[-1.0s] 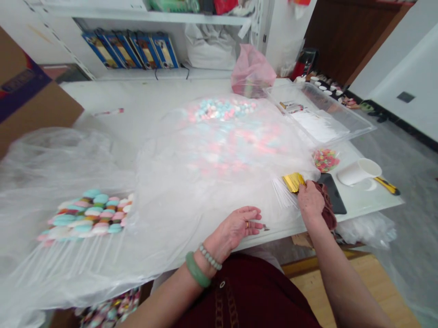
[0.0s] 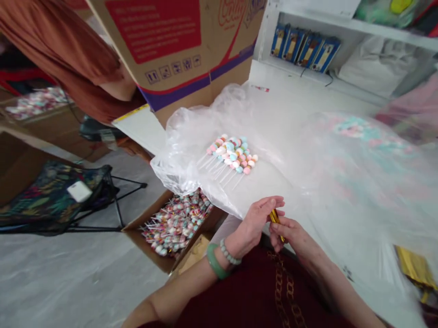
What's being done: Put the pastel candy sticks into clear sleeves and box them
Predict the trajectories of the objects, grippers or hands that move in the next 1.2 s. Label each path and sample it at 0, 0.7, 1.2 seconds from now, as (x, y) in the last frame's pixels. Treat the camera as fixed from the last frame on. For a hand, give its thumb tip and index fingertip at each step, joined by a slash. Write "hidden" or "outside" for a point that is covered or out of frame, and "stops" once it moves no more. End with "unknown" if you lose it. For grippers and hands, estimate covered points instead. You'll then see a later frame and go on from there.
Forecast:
left hand: (276, 199)/(283, 200) (249, 208)/(258, 205) (259, 195)/(262, 197)
right hand: (271, 225)/(274, 235) (254, 206)/(255, 213) (260, 191)/(261, 194)

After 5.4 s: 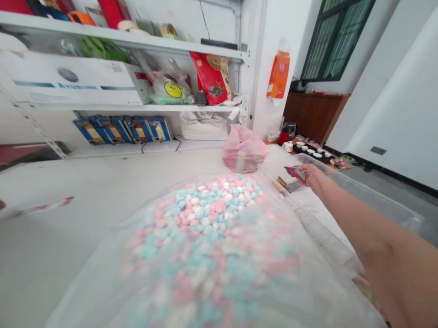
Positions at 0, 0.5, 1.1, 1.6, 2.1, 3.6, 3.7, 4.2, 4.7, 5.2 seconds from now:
large clear bag of pastel marshmallows: (205, 241) (205, 241) (205, 241) (205, 241) (205, 241) (205, 241) (229, 237) (199, 302) outside hidden

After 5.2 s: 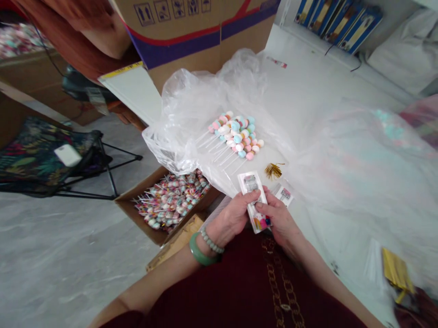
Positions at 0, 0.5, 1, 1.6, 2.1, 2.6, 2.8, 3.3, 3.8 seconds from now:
stack of printed clear sleeves: (255, 201) (242, 197) (243, 196) (249, 209) (243, 202) (246, 213) (249, 214) (265, 218) (270, 211)
large clear bag of pastel marshmallows: (373, 159) (358, 159) (362, 159) (368, 160) stops
left hand: (262, 193)/(267, 192) (243, 186)/(250, 185) (248, 188)/(255, 193) (265, 207)/(264, 203) (255, 204)/(250, 206) (260, 218)/(258, 212) (264, 220)/(262, 214) (265, 228)/(263, 230) (263, 221)/(273, 213)
right hand: (257, 204)/(253, 196) (282, 179)/(281, 184) unknown

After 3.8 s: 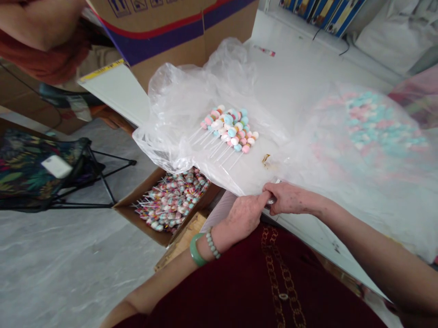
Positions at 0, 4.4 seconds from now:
stack of printed clear sleeves: (270, 200) (281, 177)
left hand: (264, 210)/(273, 202) (272, 181)/(270, 184)
right hand: (274, 210)/(269, 202) (304, 175)/(303, 178)

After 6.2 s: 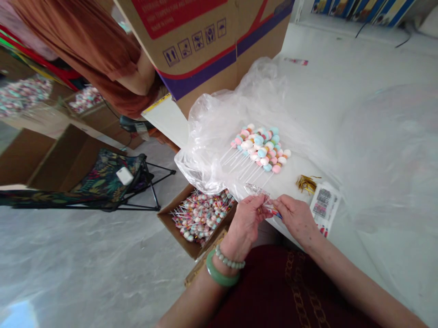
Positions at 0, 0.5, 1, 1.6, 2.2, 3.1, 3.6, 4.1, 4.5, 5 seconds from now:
single printed clear sleeve: (264, 203) (252, 190) (252, 179) (258, 172) (271, 169) (261, 169) (262, 167) (259, 168) (259, 169) (259, 164)
pastel marshmallow candy stick: (281, 161) (281, 161) (294, 165) (296, 191) (289, 188) (275, 185) (276, 185) (270, 181) (267, 182) (270, 175)
left hand: (267, 194)/(268, 199) (251, 188)/(252, 193) (249, 177)/(251, 179) (254, 170)/(256, 171) (282, 174)/(281, 173) (264, 168)/(275, 172) (268, 167)/(279, 173) (272, 171)/(273, 170) (267, 162)/(272, 171) (266, 166)/(264, 159)
right hand: (274, 200)/(281, 213) (264, 182)/(264, 185) (304, 182)/(304, 184) (328, 226)/(322, 223) (312, 217)/(307, 221) (296, 211)/(295, 218) (293, 212)/(296, 214) (287, 207)/(287, 208) (282, 203)/(280, 206) (289, 198)/(287, 200)

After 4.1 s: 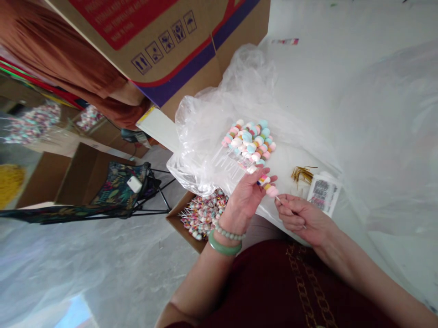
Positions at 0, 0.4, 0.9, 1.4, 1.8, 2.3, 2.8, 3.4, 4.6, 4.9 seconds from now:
single printed clear sleeve: (248, 167) (247, 168) (248, 163) (250, 161) (249, 163) (250, 162) (261, 168) (263, 173) (264, 187) (270, 193)
pastel marshmallow candy stick: (261, 179) (258, 180) (261, 173) (262, 171) (262, 173) (260, 173) (264, 170) (264, 174) (265, 189) (272, 197)
left hand: (261, 168)/(263, 166) (254, 160)/(261, 169) (254, 164)/(252, 156) (265, 169)/(264, 166) (268, 169)/(264, 167) (265, 170)/(270, 166) (270, 170)/(277, 173) (271, 171)/(272, 169) (289, 196)/(298, 197) (291, 214)/(292, 221)
right hand: (278, 204)/(280, 205) (273, 201)/(273, 203) (280, 195)/(279, 197) (278, 198)/(278, 200) (282, 197)/(278, 200) (277, 195)/(277, 199) (278, 189)/(277, 194) (281, 192)/(283, 200) (283, 207)/(283, 215) (295, 210)/(295, 209)

